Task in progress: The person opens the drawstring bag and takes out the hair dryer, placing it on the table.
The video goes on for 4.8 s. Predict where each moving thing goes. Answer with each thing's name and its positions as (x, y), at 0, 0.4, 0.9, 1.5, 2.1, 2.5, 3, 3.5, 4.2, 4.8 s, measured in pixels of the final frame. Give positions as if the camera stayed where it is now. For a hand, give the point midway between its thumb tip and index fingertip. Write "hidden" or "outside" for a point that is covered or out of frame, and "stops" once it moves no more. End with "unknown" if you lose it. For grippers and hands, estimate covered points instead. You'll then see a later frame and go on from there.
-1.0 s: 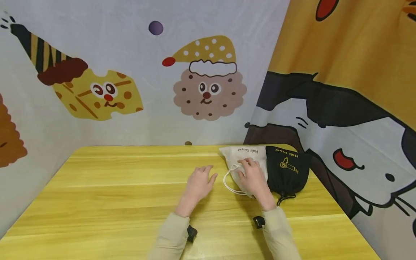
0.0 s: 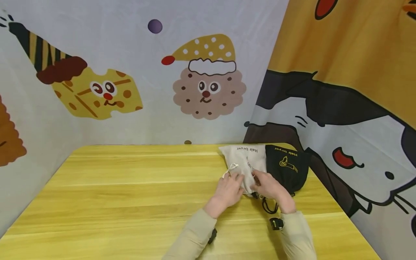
beige drawstring bag: (247, 165) (244, 164) (231, 162) (213, 160) (198, 160) (195, 160) (195, 161) (195, 161) (194, 157) (194, 157)
left hand: (245, 184) (241, 183) (231, 183) (212, 182) (200, 183) (195, 189) (195, 189) (195, 188) (194, 180) (192, 178)
right hand: (252, 183) (247, 183) (235, 181) (216, 181) (204, 180) (203, 185) (207, 186) (206, 185) (204, 177) (204, 175)

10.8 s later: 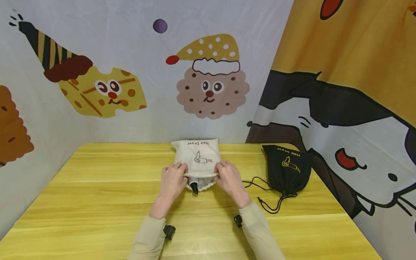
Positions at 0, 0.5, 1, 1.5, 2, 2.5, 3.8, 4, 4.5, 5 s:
beige drawstring bag: (198, 160) (198, 160) (197, 161) (199, 159) (197, 161) (196, 160) (196, 162) (195, 163) (194, 172) (194, 174)
left hand: (185, 177) (183, 177) (180, 179) (180, 180) (178, 180) (180, 178) (189, 181) (183, 178) (175, 179) (172, 180)
right hand: (219, 176) (220, 176) (223, 176) (227, 175) (220, 179) (201, 177) (218, 172) (222, 170) (229, 165) (230, 169)

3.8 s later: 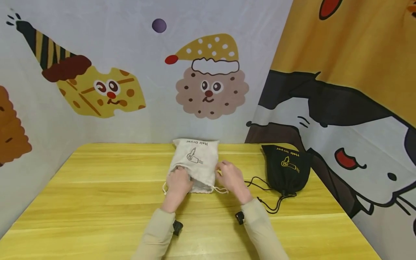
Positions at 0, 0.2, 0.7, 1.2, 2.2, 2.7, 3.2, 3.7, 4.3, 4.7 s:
beige drawstring bag: (196, 162) (194, 163) (193, 172) (193, 175) (195, 175) (193, 176) (193, 176) (192, 176) (189, 177) (189, 177)
white hair dryer with black cord: hidden hidden hidden hidden (164, 181) (164, 178) (166, 175) (162, 178) (154, 180) (155, 180)
left hand: (189, 181) (183, 178) (174, 179) (171, 180) (165, 182) (167, 176) (170, 174) (165, 178) (157, 182) (156, 181)
right hand: (217, 172) (221, 170) (228, 165) (229, 169) (236, 171) (224, 170) (221, 177) stops

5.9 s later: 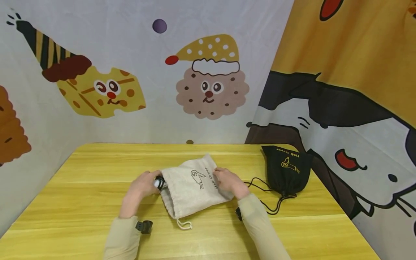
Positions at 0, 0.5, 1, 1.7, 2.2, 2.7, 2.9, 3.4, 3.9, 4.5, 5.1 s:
beige drawstring bag: (194, 186) (193, 187) (192, 187) (192, 173) (193, 173) (191, 174) (191, 174) (191, 175) (191, 175) (191, 176) (193, 182)
left hand: (160, 183) (155, 189) (152, 195) (158, 188) (158, 186) (153, 185) (152, 185) (150, 186) (147, 188) (146, 186) (153, 183)
right hand: (216, 178) (216, 179) (216, 180) (221, 180) (220, 181) (220, 181) (220, 181) (220, 181) (220, 180) (220, 180) (210, 172)

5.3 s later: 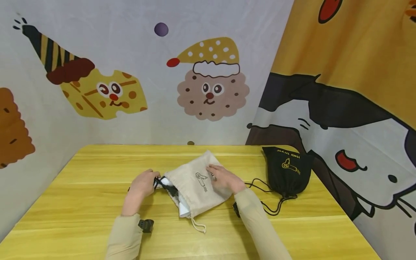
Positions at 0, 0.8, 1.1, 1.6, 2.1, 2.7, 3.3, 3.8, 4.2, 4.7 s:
beige drawstring bag: (196, 183) (197, 183) (198, 183) (198, 183) (198, 184) (197, 172) stops
left hand: (157, 183) (156, 183) (154, 184) (151, 196) (150, 199) (153, 194) (156, 191) (156, 190) (154, 190) (153, 190)

